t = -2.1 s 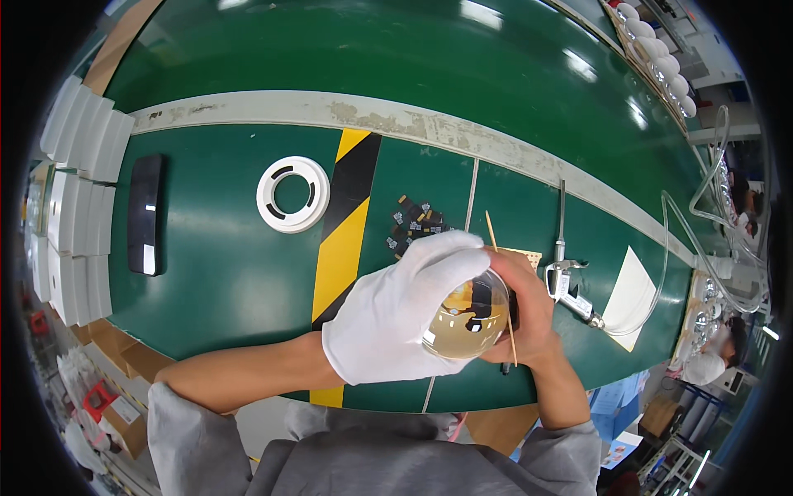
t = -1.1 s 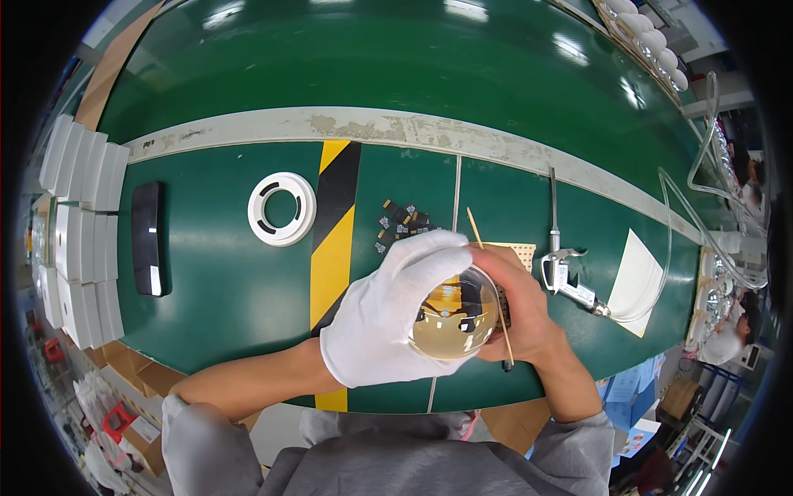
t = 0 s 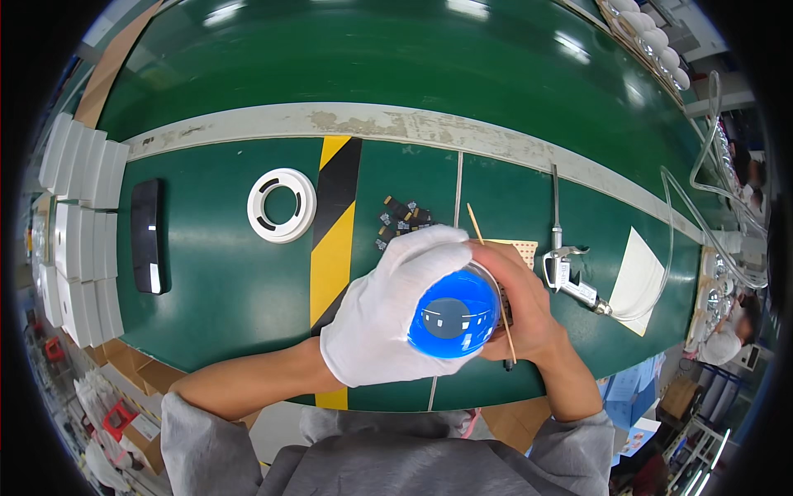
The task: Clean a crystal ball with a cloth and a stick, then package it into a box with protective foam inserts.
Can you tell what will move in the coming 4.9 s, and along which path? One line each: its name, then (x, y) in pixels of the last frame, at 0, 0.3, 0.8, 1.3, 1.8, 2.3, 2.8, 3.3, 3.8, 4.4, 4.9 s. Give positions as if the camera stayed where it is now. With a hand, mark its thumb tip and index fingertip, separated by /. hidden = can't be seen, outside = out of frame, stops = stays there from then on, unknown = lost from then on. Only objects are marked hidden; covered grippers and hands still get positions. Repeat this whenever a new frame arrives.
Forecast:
crystal ball: (454, 312) (456, 308) (456, 310) (462, 306) (492, 302) (496, 310) (555, 207) (570, 201) (566, 214) (536, 266) (522, 277)
thin wooden stick: (497, 283) (497, 280) (499, 281) (501, 275) (534, 284) (546, 257) hidden hidden hidden hidden hidden
white foam insert: hidden hidden hidden hidden hidden hidden (108, 336) (121, 302) (130, 333) (156, 356) (227, 376)
left hand: (466, 343)/(469, 253) (468, 338)/(468, 249) (464, 341)/(470, 252) (471, 334)/(474, 247) (484, 340)/(486, 266) (481, 336)/(479, 297) (150, 346)/(135, 357) (142, 292)/(132, 303) (144, 334)/(130, 336) (167, 371)/(158, 364) (209, 391)/(220, 381)
right hand: (452, 323)/(466, 248) (452, 319)/(466, 247) (452, 321)/(466, 247) (457, 329)/(479, 246) (476, 314)/(521, 237) (478, 335)/(528, 232) (523, 259)/(559, 203) (539, 241)/(558, 197) (538, 254)/(578, 216) (491, 322)/(557, 221) (482, 329)/(549, 225)

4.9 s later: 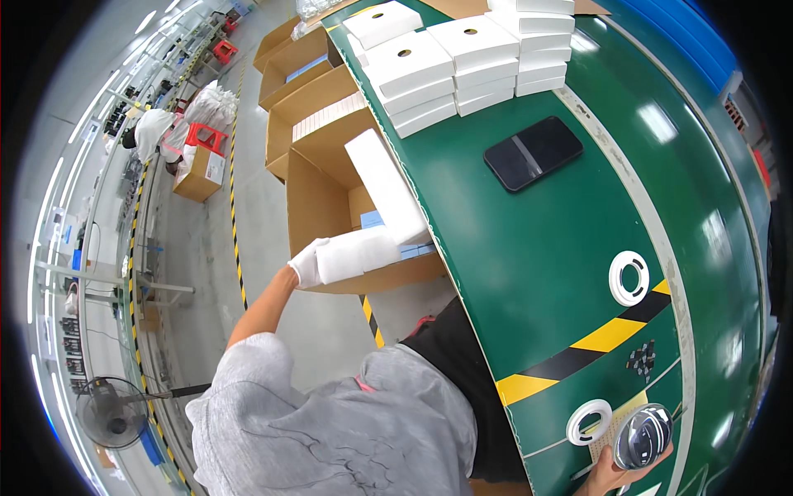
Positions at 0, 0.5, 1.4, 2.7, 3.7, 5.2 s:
crystal ball: (643, 436) (645, 442) (647, 434) (608, 457) (575, 459) (608, 344)
thin wooden stick: hidden hidden hidden outside (607, 481) (589, 393)
white foam insert: (356, 253) (384, 256) (387, 219) (647, 351) (651, 377) (606, 349)
long white foam slab: (385, 186) (385, 186) (361, 160) (456, 208) stops
left hand: (327, 240)/(341, 246) (382, 267)/(382, 261) (394, 218)/(394, 205) (552, 405)/(626, 360) (558, 447)/(615, 491) (598, 350)/(637, 343)
right hand: (607, 442)/(669, 427) (612, 442)/(672, 430) (616, 439)/(669, 430) (544, 481)/(648, 434) outside/(609, 412) (559, 366)/(624, 356)

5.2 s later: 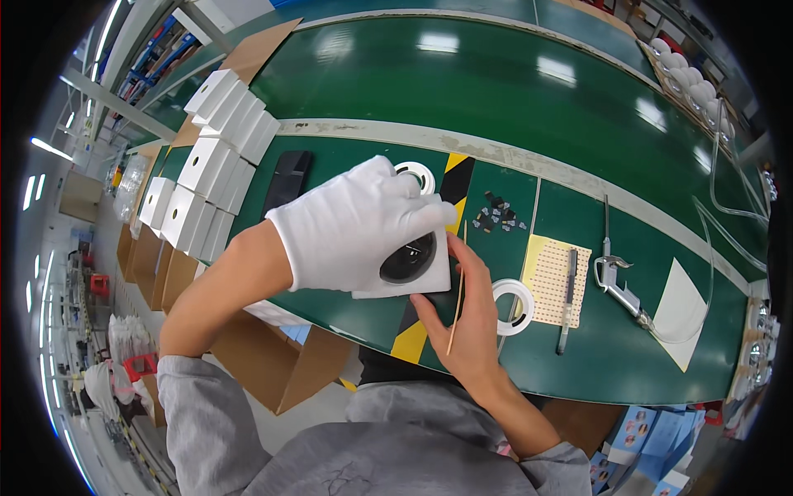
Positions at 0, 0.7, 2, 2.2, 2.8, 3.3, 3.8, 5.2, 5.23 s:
crystal ball: (405, 253) (397, 263) (403, 270) (393, 269) (385, 278) (397, 278) (210, 314) (312, 331) (309, 329)
thin wooden stick: (460, 290) hidden (580, 318) stops
white foam insert: (403, 258) (413, 266) (429, 280) (420, 281) (401, 279) (398, 286) (247, 307) (336, 344) (334, 341)
blue product box: hidden hidden (642, 486) (642, 490) (708, 464) (715, 378) (417, 292) (400, 289) (399, 288)
left hand: (407, 263)/(428, 227) (403, 265)/(465, 211) (397, 299)/(416, 265) (393, 301)/(407, 269) (387, 317)/(366, 235) (402, 311)/(387, 246) (272, 315)/(216, 268) (275, 334)/(287, 262) (276, 332)/(285, 260)
right hand: (418, 297)/(453, 240) (510, 310)/(518, 265) (624, 489)/(632, 486) outside unknown

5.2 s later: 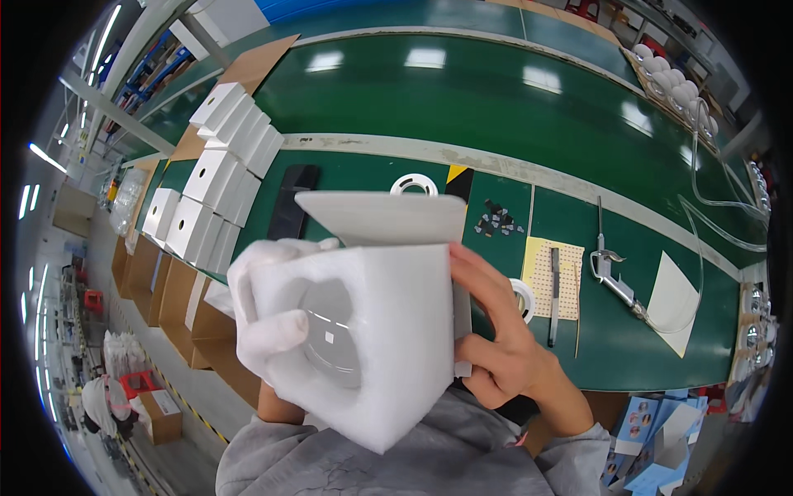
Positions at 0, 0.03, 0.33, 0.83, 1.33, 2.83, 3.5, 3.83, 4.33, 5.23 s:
crystal ball: (332, 332) (331, 330) (389, 321) (401, 325) (396, 306) hidden hidden hidden hidden hidden
white foam insert: (359, 341) (359, 338) (383, 332) (412, 331) (421, 319) hidden hidden hidden hidden hidden
blue product box: (409, 291) (408, 290) (404, 319) (412, 328) (419, 314) (394, 327) (405, 332) (408, 337) (407, 335) (402, 345)
flat white box with finger hole: (185, 224) (185, 224) (185, 224) (185, 224) (185, 224) (391, 335) (404, 337) (410, 344) (415, 339) (420, 360)
left hand: (297, 336)/(304, 267) (299, 333)/(302, 264) (371, 339)/(374, 311) (390, 362)/(401, 309) (359, 398)/(368, 355) (378, 383)/(381, 343) (385, 387)/(388, 348) (415, 366)/(416, 315) (404, 373)/(398, 318) (393, 405)/(397, 360)
right hand: (472, 354)/(459, 351) (471, 359)/(459, 352) (463, 381)/(458, 363) (449, 377)/(441, 348) (444, 402)/(466, 319) (444, 395)/(463, 277) (440, 398)/(468, 283) (439, 395)/(455, 288) (438, 397)/(451, 296) (436, 386)/(452, 292)

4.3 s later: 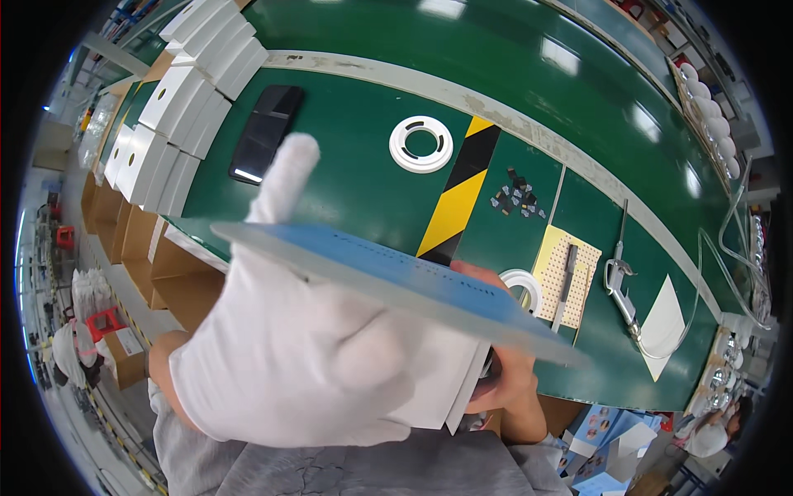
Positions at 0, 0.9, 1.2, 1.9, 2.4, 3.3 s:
flat white box with finger hole: (428, 376) (431, 391) hidden hidden hidden hidden
left hand: (395, 391)/(401, 330) (374, 420)/(388, 378) (348, 446)/(348, 397) (391, 341)/(386, 245) (352, 383)/(384, 351) (386, 434)/(401, 370)
right hand: (424, 405)/(470, 301) (422, 391)/(472, 295) (420, 413)/(470, 295) (456, 316)/(467, 255) (492, 421)/(444, 359) (430, 450)/(444, 361)

